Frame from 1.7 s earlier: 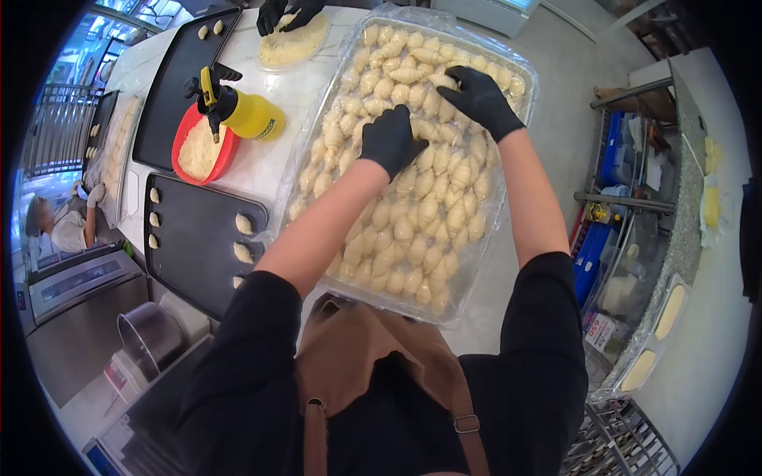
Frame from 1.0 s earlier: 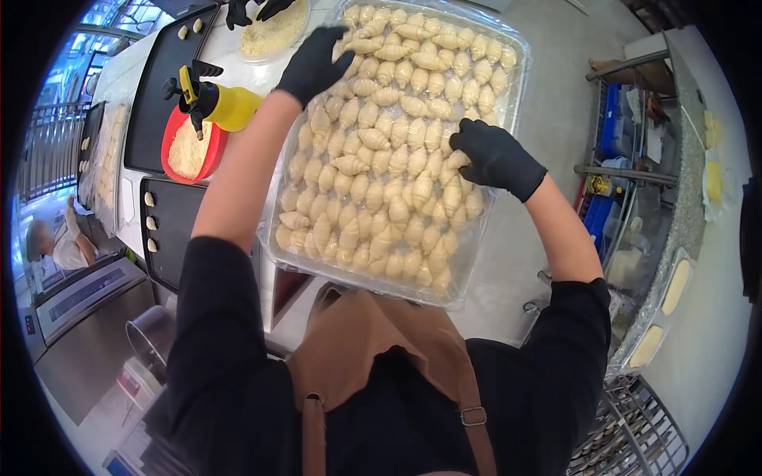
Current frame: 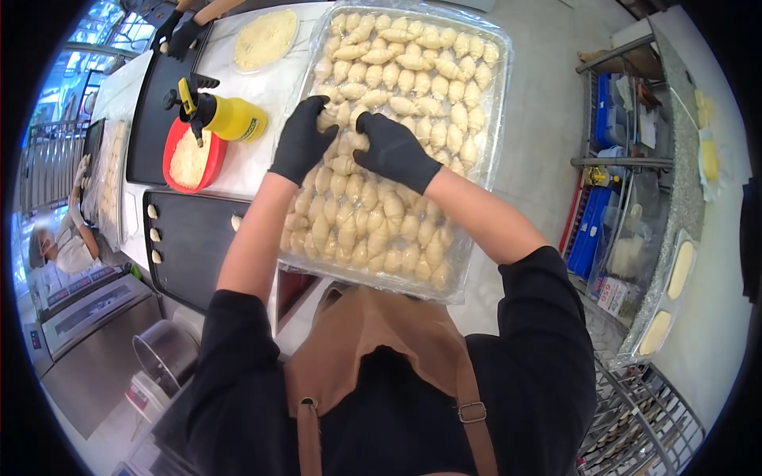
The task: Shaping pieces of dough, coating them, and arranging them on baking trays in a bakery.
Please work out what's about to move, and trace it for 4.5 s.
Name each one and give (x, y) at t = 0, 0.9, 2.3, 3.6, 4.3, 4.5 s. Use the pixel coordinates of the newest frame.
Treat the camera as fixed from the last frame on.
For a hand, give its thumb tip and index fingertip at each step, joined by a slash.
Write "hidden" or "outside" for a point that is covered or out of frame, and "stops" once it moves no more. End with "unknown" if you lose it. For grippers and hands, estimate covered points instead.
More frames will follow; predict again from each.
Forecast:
crescent dough roll: (326, 115) (349, 61) hidden hidden hidden hidden
crescent dough roll: (415, 184) (421, 181) (438, 28) hidden hidden hidden
crescent dough roll: (344, 167) (344, 167) (347, 102) hidden hidden hidden
crescent dough roll: hidden hidden hidden (431, 181) (407, 24) hidden
crescent dough roll: hidden hidden hidden (400, 208) (361, 136) (342, 54)
left hand: (335, 128)/(326, 106) (357, 61)/(364, 42) (339, 121)/(337, 95) (394, 218)/(402, 212) (354, 144)/(359, 123) (347, 62)/(344, 45)
right hand: (356, 154)/(362, 132) (461, 190)/(434, 175) (425, 24)/(431, 20) (442, 188)/(427, 176) (388, 27)/(397, 13) (448, 68)/(451, 50)

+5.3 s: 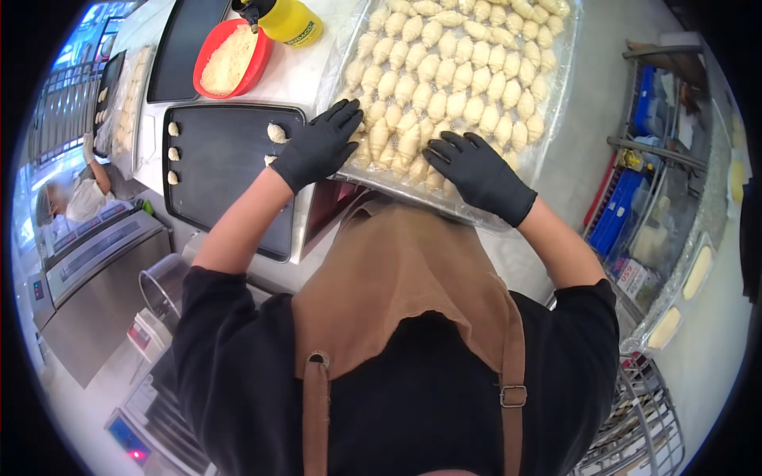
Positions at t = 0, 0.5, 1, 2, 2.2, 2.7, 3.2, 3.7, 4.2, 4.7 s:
crescent dough roll: (436, 173) (457, 160) outside hidden hidden hidden hidden hidden hidden hidden
crescent dough roll: (355, 122) (362, 119) (350, 137) (391, 17) hidden hidden hidden hidden hidden hidden
crescent dough roll: hidden hidden hidden hidden (499, 178) (526, 67) (517, 9) hidden hidden hidden
crescent dough roll: hidden hidden hidden hidden hidden hidden hidden hidden (338, 139) (405, 125)
left hand: (353, 138)/(363, 112) (354, 136)/(354, 110) (347, 148)/(350, 127) (414, 28)/(412, 17) (401, 131)/(391, 105) (417, 148)/(401, 136) (424, 158)/(417, 131) (401, 126)/(374, 88) (393, 140)/(371, 132) (413, 147)/(394, 112)
right hand: (452, 170)/(433, 152) (467, 165)/(454, 150) outside (505, 193)/(490, 174) (510, 190)/(498, 172) (525, 81)/(527, 64) (504, 9)/outside (514, 12)/(506, 6) outside (413, 140)/(398, 118)

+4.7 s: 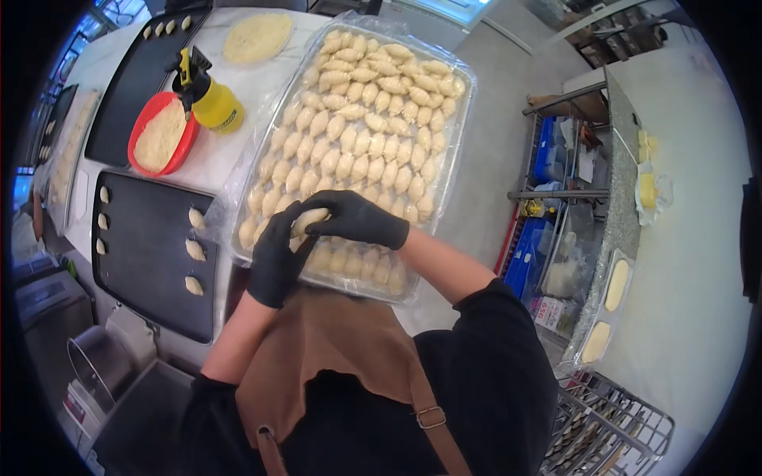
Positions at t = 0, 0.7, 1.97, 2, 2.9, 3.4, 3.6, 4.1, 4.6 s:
clear plastic film sheet: (355, 161) (355, 161) (335, 169) (337, 168) (325, 164) (300, 184) (324, 190) (339, 189) (296, 212)
crescent dough roll: (310, 219) (466, 87) hidden hidden hidden hidden hidden hidden hidden
left hand: (317, 239)/(300, 208) (236, 227)/(217, 219) (303, 238)/(295, 200) (304, 238)/(296, 200) (340, 249)/(340, 206) (338, 216)/(354, 207) (362, 214)/(373, 193) (383, 223)/(380, 180) (359, 229)/(342, 210)
right hand: (317, 232)/(304, 212) (466, 81)/(477, 80) (336, 205)/(338, 200) (337, 206)/(339, 201) (322, 222)/(321, 217) (280, 236)/(281, 224) (266, 239)/(265, 231) (252, 255)/(255, 245) (262, 275)/(255, 263)

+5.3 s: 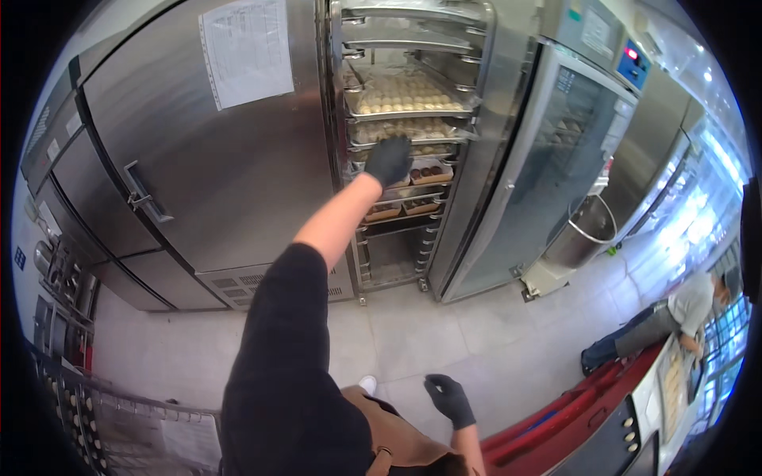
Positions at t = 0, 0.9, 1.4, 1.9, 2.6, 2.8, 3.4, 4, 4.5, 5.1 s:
perforated metal tray with rows of dough rolls: (402, 93) (383, 111) (406, 128) (429, 122) (368, 119) (390, 134) (414, 200) (394, 330) outside outside
clear plastic cover sheet: (402, 86) (412, 79) (398, 103) (384, 115) (355, 123) (373, 153) (361, 209) (276, 324) (183, 467) (158, 472)
left hand: (407, 160)/(405, 147) (400, 124)/(397, 105) (379, 179)/(370, 167) (319, 269)/(320, 265) (315, 223)/(328, 235) (337, 240)/(347, 255) (328, 215)/(335, 229) (310, 232)/(316, 249) (275, 387)/(286, 406) (224, 456)/outside
right hand: (428, 386)/(429, 380) (416, 126)/(416, 105) (414, 136)/(398, 133) (411, 122)/(412, 121) (383, 157)/(380, 158) (390, 189)/(388, 191) (392, 263)/(389, 263) (287, 417)/(283, 412) (145, 439)/(149, 442) (117, 399)/(126, 422)

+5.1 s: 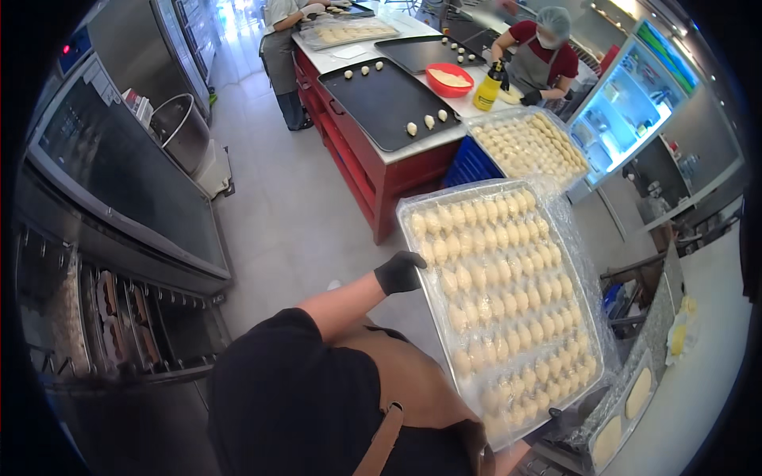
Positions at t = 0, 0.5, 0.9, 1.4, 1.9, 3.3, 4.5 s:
perforated metal tray with rows of dough rolls: (506, 303) (451, 212) (459, 188) (464, 227) (473, 254) (491, 356) (516, 368)
clear plastic cover sheet: (518, 297) (452, 199) (463, 182) (475, 223) (478, 255) (583, 302) outside
left hand: (416, 266)/(437, 251) (394, 145)/(412, 153) (398, 141)/(428, 141) (433, 122)/(435, 122) (522, 159)/(517, 180) (629, 205)/(632, 204) (571, 442)/(558, 454)
right hand: (496, 437)/(515, 406) (459, 341)/(453, 317) (439, 316)/(464, 290) (518, 282)/(514, 271) (464, 314)/(472, 305) (392, 411)/(414, 412) (389, 409)/(407, 424)

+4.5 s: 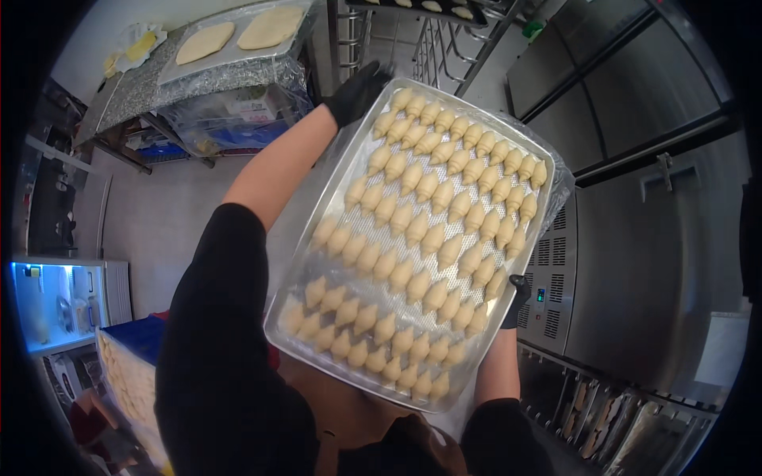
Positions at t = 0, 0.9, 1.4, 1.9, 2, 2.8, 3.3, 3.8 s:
perforated metal tray with rows of dough rolls: (414, 238) (411, 243) (430, 237) (434, 241) (426, 232) (412, 306) stops
clear plastic cover sheet: (550, 178) (545, 205) hidden hidden hidden hidden hidden hidden
wheeled metal tray rack: (417, 36) (417, 36) (417, 36) (417, 36) (417, 36) (417, 36) (479, 231) (445, 201)
left hand: (384, 69)/(401, 73) (343, 232)/(349, 244) (325, 263)/(335, 255) (324, 257)/(335, 248) (320, 254)/(334, 249) (311, 315)/(299, 294) (329, 298)/(304, 267) (328, 274)/(301, 260)
right hand: (522, 279)/(506, 246) (499, 266)/(489, 249) (503, 264)/(497, 249) (513, 238)/(505, 229) (514, 256)/(503, 247) (466, 327)/(467, 311) (483, 309)/(497, 294) (489, 285)/(491, 274)

